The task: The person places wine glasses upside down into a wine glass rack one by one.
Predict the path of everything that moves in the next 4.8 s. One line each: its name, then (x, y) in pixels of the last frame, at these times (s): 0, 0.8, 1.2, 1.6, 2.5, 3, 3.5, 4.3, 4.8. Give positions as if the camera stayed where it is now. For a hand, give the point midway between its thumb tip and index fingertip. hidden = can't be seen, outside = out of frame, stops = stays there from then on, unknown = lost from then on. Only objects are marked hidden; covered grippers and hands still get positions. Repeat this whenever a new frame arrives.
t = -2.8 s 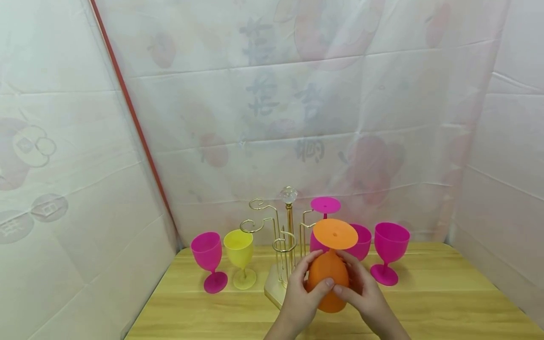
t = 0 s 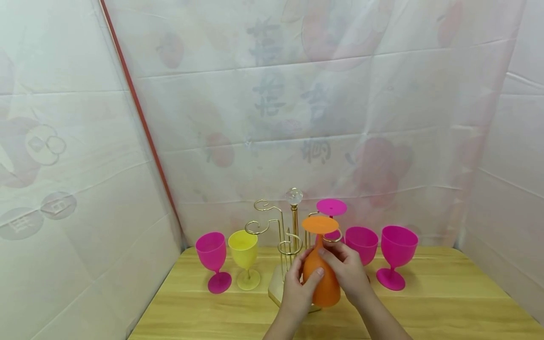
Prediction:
left hand: (322, 260) (327, 264) (331, 266) (335, 268) (335, 271) (335, 271) (334, 270) (331, 269) (298, 262)
right hand: (324, 248) (329, 246) (330, 248) (335, 250) stops

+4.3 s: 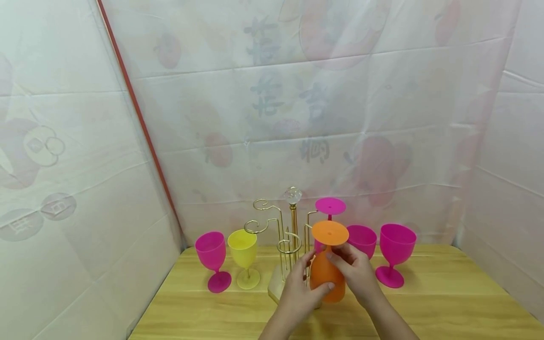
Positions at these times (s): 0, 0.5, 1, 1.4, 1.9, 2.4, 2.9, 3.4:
left hand: (330, 267) (297, 261) (285, 254) (295, 258) (295, 268) (293, 270) stops

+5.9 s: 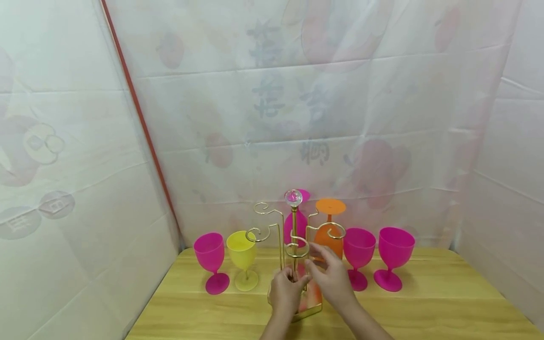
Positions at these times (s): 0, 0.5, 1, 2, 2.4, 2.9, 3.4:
left hand: (308, 284) (310, 283) (302, 280) (290, 251) stops
right hand: (310, 254) (309, 249) (310, 251) (310, 255) (310, 255) (323, 266) (365, 262)

